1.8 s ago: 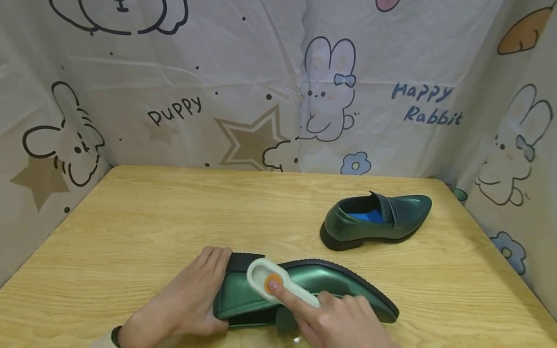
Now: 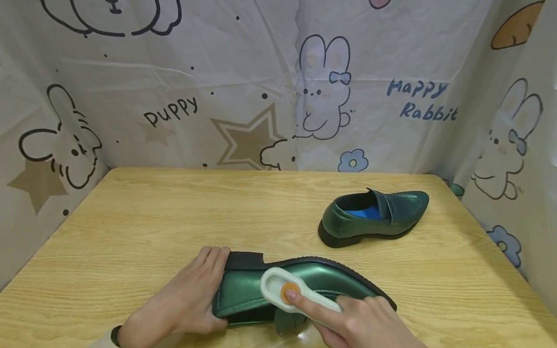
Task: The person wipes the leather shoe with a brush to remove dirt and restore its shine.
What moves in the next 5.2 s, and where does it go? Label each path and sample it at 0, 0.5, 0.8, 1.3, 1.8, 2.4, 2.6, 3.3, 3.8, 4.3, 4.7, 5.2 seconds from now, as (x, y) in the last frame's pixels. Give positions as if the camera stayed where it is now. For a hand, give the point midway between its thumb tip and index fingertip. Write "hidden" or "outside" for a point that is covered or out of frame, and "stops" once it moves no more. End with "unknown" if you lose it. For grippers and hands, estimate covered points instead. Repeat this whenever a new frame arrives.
green leather loafer: (306, 283) (296, 300) (293, 295) (293, 291) (298, 278) (294, 287) (291, 286) (293, 287) (299, 289) (298, 285) (300, 278) (302, 275)
pale green shoe brush with orange button: (298, 295) (309, 286) (317, 284) (318, 295) (322, 303) (340, 290) (337, 298) (339, 303) (367, 276) (367, 286) (371, 278) (381, 257)
left hand: (227, 280) (227, 279) (227, 279) (227, 280) (227, 279) (227, 278) (227, 278) (228, 278) (228, 276) (230, 271) (232, 262) (234, 259)
right hand: (294, 301) (307, 294) (311, 290) (314, 305) (320, 313) (334, 299) (332, 307) (338, 308) (359, 285) (359, 294) (364, 283) (381, 261)

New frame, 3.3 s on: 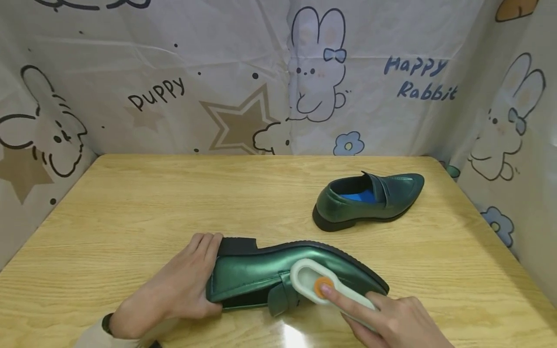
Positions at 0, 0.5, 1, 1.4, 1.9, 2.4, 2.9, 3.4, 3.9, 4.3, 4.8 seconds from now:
green leather loafer: (286, 274) (292, 275) (291, 272) (294, 264) (296, 261) stops
pale green shoe brush with orange button: (332, 290) (359, 263) (360, 272) (364, 264) (374, 243) (360, 260) (361, 261) (357, 268) (378, 258) (381, 254) (378, 258)
left hand: (221, 266) (221, 264) (223, 259) (225, 250) (227, 247) stops
right hand: (330, 295) (351, 271) (352, 280) (357, 269) (374, 247) (355, 263) (356, 269) (352, 274) (369, 266) stops

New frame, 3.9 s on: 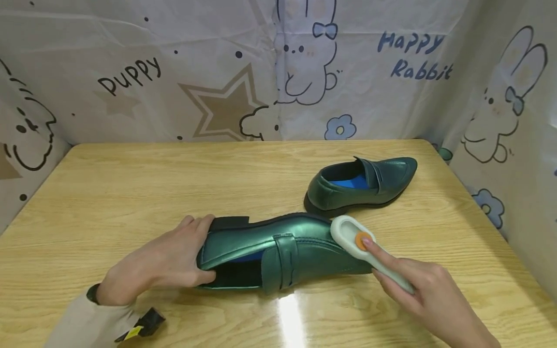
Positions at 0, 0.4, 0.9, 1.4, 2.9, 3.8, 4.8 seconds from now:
green leather loafer: (285, 251) (286, 249) (286, 249) (287, 248) (286, 250) (287, 251) (187, 222)
pale green shoe brush with orange button: (370, 249) (373, 246) (370, 250) (381, 256) (408, 275) (418, 264) (363, 254)
left hand: (214, 240) (214, 239) (215, 238) (215, 238) (214, 237) (213, 235) (115, 218)
right hand: (361, 258) (362, 256) (364, 259) (374, 266) (395, 282) (409, 270) (356, 261)

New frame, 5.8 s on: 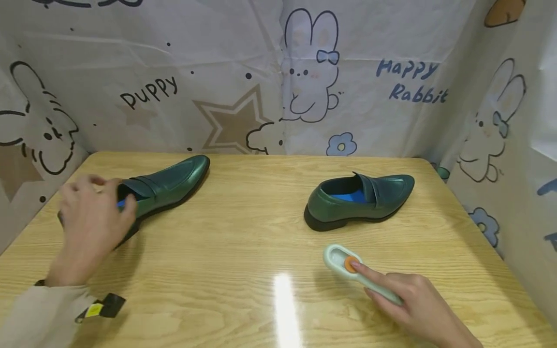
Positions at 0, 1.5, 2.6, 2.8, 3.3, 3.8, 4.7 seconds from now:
green leather loafer: (358, 201) (339, 259) (319, 244) (318, 243) (318, 245) (321, 247) (324, 244)
pale green shoe brush with orange button: (359, 269) (345, 288) (291, 240) (291, 238) (291, 237) (283, 258) (290, 243)
left hand: (128, 189) (270, 225) (265, 252) (265, 253) (264, 249) stops
right hand: (353, 274) (343, 290) (289, 247) (288, 243) (287, 245) (283, 263) (287, 251)

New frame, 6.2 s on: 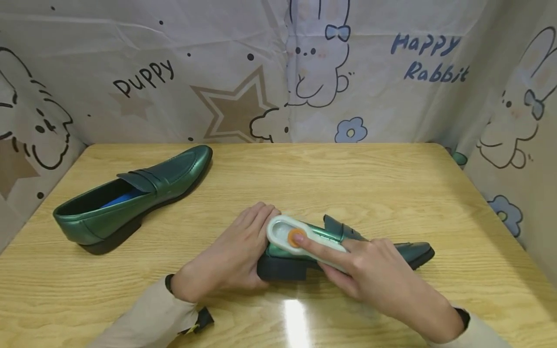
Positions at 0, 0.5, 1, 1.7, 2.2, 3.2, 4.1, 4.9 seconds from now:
green leather loafer: (338, 241) (337, 240) (337, 241) (336, 244) (336, 244) (336, 242) (336, 242) (329, 253)
pale green shoe brush with orange button: (305, 242) (310, 237) (310, 237) (301, 257) (303, 257) (312, 239) (315, 238) (321, 229)
right hand: (302, 250) (305, 247) (305, 247) (298, 260) (300, 262) (307, 246) (311, 246) (318, 234)

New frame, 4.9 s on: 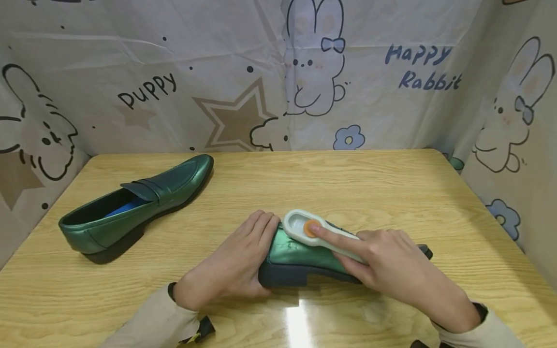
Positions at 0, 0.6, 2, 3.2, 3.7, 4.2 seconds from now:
pale green shoe brush with orange button: (320, 233) (321, 231) (323, 236) (309, 267) (323, 228) (336, 212)
right hand: (318, 239) (317, 236) (320, 243) (306, 270) (318, 233) (328, 221)

